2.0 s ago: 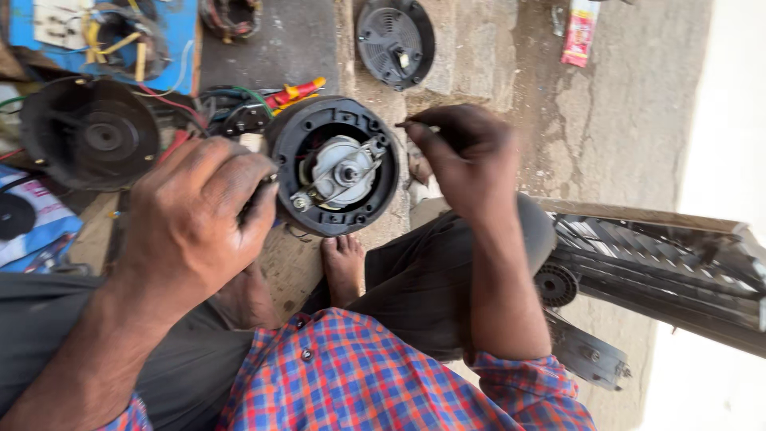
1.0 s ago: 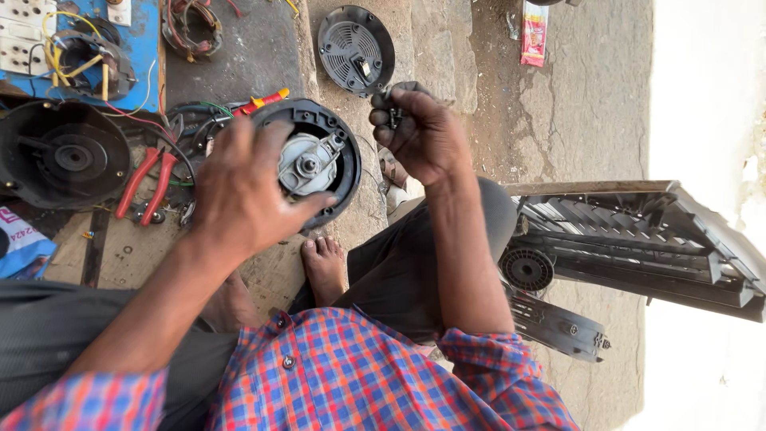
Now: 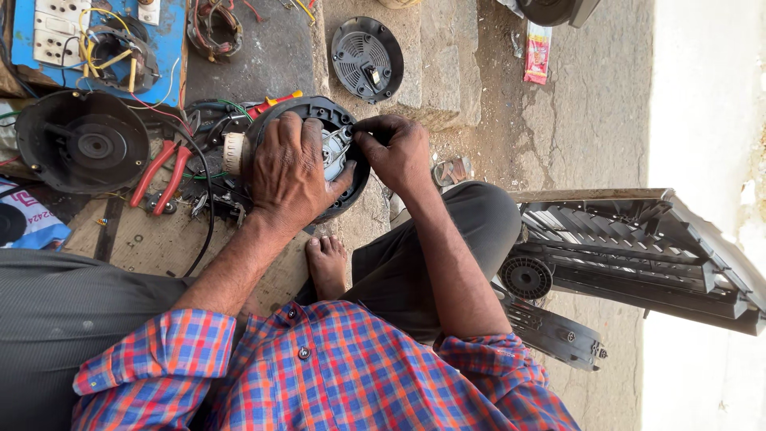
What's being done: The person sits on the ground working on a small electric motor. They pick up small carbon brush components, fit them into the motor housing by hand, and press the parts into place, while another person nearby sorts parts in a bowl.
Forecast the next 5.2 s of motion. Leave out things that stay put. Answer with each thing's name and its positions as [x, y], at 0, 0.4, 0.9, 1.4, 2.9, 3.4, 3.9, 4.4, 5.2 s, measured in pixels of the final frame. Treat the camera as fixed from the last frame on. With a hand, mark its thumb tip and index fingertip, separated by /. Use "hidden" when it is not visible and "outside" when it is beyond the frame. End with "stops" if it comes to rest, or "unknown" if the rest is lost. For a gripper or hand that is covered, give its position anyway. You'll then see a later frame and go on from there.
left hand: [351, 167]/[312, 130] [349, 168]/[315, 127] [350, 167]/[314, 123] [350, 168]/[315, 126] [344, 161]/[309, 126] [342, 158]/[302, 98] [241, 81]/[238, 70] [290, 115]/[293, 93] [259, 98]/[258, 91]
right hand: [362, 136]/[358, 129] [356, 129]/[358, 129] [361, 137]/[363, 129] [359, 135]/[363, 130] [351, 129]/[361, 118] [381, 90]/[377, 84] [359, 96]/[347, 81] [325, 108]/[314, 108] [347, 106]/[338, 95]

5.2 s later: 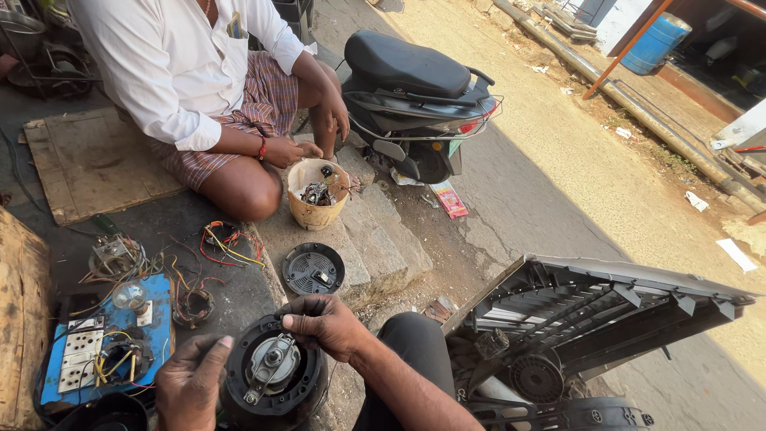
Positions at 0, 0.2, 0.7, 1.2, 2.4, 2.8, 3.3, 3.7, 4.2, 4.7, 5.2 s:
left hand: [228, 345]/[227, 341] [219, 341]/[218, 339] [225, 337]/[225, 334] [279, 371]/[266, 352] [278, 375]/[266, 354] [279, 372]/[267, 351] [280, 373]/[268, 352] [279, 373]/[267, 351] [279, 370]/[266, 343] [277, 371]/[265, 350] [295, 372]/[262, 328]
right hand: [288, 320]/[282, 315] [292, 322]/[294, 313] [292, 330]/[295, 320] [296, 328]/[298, 320] [302, 326]/[302, 315] [304, 327]/[305, 317] [305, 324]/[308, 315] [306, 320]/[309, 312] [309, 318]/[309, 307] [302, 327]/[296, 316] [295, 331]/[291, 324]

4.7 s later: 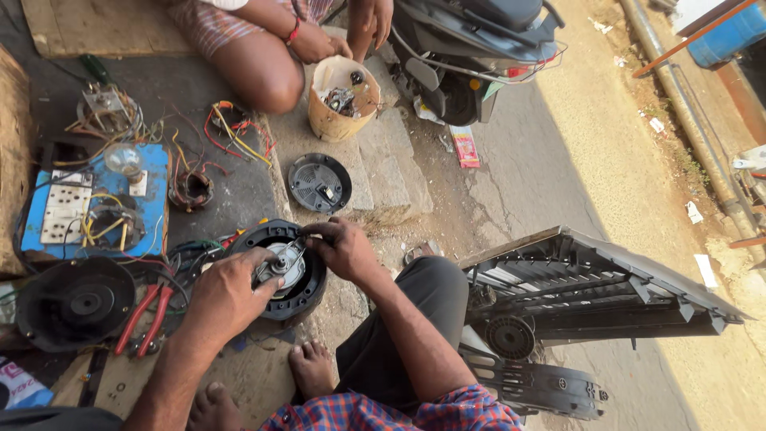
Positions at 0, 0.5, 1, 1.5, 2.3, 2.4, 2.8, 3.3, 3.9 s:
left hand: [279, 281]/[270, 257] [296, 285]/[268, 234] [296, 282]/[263, 234] [302, 279]/[263, 232] [295, 243]/[269, 241] [295, 242]/[271, 240] [297, 240]/[271, 242] [297, 242]/[272, 242] [299, 246]/[271, 237]

